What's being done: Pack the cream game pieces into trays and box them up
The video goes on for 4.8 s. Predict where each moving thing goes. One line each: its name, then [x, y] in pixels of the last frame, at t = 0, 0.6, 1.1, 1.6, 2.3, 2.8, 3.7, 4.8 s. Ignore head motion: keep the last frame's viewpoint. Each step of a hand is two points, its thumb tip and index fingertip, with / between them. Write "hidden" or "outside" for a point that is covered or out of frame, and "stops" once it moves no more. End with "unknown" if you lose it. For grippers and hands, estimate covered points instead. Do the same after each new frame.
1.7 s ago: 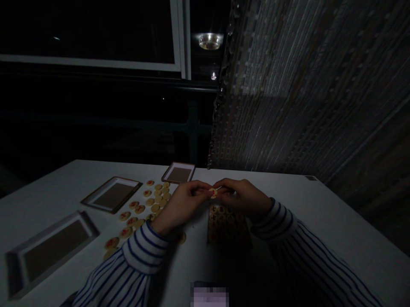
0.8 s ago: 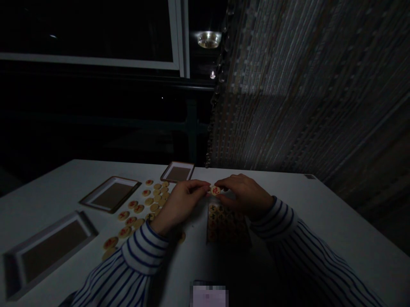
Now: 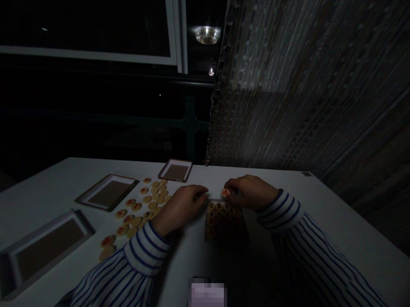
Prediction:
left hand: [207, 195]/[211, 191] [207, 198]/[210, 194] [208, 200]/[210, 195] [209, 201]/[209, 196] [208, 203]/[209, 198] [208, 203]/[209, 198] [208, 203]/[209, 197] [200, 190]/[202, 191]
right hand: [228, 195]/[227, 191] [232, 207]/[231, 206] [231, 211]/[230, 208] [231, 212]/[230, 210] [232, 211]/[233, 212] [231, 213]/[227, 210] [231, 213]/[228, 210] [235, 192]/[236, 194]

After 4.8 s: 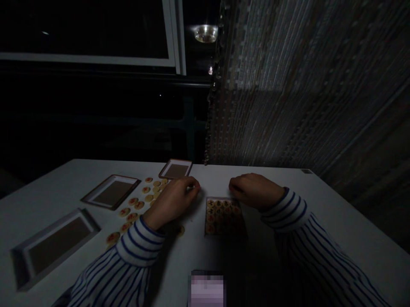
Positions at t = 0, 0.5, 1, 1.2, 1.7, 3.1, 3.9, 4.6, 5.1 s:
left hand: [199, 188]/[201, 189] [199, 191]/[201, 191] [196, 221]/[200, 216] [196, 224]/[199, 219] [198, 227]/[203, 224] [194, 225]/[199, 220] [189, 230]/[195, 227] [147, 234]/[156, 228] [102, 219]/[111, 212]
right hand: [233, 189]/[234, 191] [243, 195]/[235, 193] [239, 208]/[232, 203] [240, 212]/[233, 207] [243, 215]/[235, 208] [242, 200]/[236, 199] [233, 209]/[226, 203] [200, 215]/[196, 210] [168, 215]/[167, 212]

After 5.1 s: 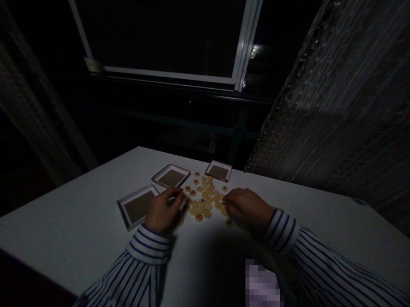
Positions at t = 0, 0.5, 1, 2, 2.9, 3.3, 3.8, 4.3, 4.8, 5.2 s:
round cream game piece with red character: hidden hidden [187, 204] [187, 203] [187, 198] [198, 202] [220, 214] [241, 218] [250, 216] [254, 210]
left hand: [183, 195]/[184, 192] [187, 207]/[187, 196] [187, 208]/[187, 198] [189, 203]/[190, 195] [193, 199]/[189, 193] [205, 205]/[200, 196] [228, 218]/[223, 210] [247, 221]/[243, 214] [256, 219]/[253, 212] [261, 213]/[257, 206]
right hand: [230, 206]/[225, 203] [209, 198]/[206, 195] [208, 197]/[205, 195] [211, 199]/[208, 196] [224, 198]/[219, 193] [233, 196]/[226, 190] [250, 196]/[242, 191] [263, 198]/[255, 190] [272, 197]/[264, 190] [280, 194]/[270, 189]

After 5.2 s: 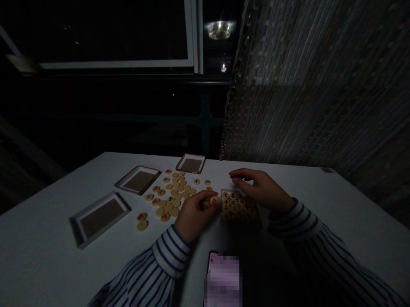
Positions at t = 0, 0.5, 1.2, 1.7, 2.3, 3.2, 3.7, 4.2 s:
left hand: [219, 203]/[219, 195] [223, 201]/[223, 195] [224, 202]/[221, 200] [223, 201]/[225, 196] [222, 201]/[223, 199] [230, 210]/[231, 208] [231, 212]/[235, 203] [235, 210]/[242, 204]
right hand: [236, 179]/[228, 176] [237, 179]/[231, 176] [230, 189]/[225, 188] [230, 200]/[223, 197] [227, 203]/[222, 198] [235, 199]/[228, 192] [239, 198]/[233, 193] [237, 196]/[235, 194]

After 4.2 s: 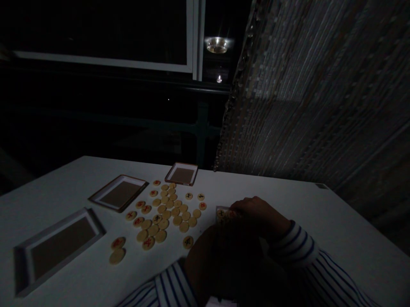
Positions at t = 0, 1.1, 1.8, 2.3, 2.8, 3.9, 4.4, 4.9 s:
left hand: [233, 237]/[240, 228] [221, 239]/[227, 227] [222, 240]/[227, 227] [222, 241]/[227, 226] [224, 240]/[228, 229] [224, 241]/[225, 228] [221, 244]/[224, 229] [221, 246]/[222, 228]
right hand: [234, 216]/[231, 212] [232, 220]/[234, 219] [233, 225]/[234, 222] [232, 225]/[234, 222] [233, 224]/[234, 221] [244, 218]/[239, 217] [260, 232]/[253, 228] [256, 227]/[249, 220]

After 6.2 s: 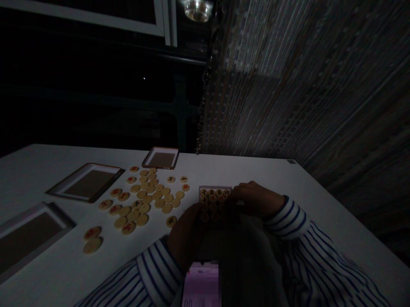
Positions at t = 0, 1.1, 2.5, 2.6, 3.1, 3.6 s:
left hand: [203, 219]/[205, 205] [204, 221]/[206, 205] [201, 216]/[202, 205] [198, 216]/[201, 208] [173, 209]/[177, 207] [122, 200]/[130, 197]
right hand: [236, 208]/[232, 206] [236, 201]/[231, 195] [232, 184]/[229, 183] [232, 183]/[227, 181] [224, 178]/[219, 178] [194, 184]/[192, 186]

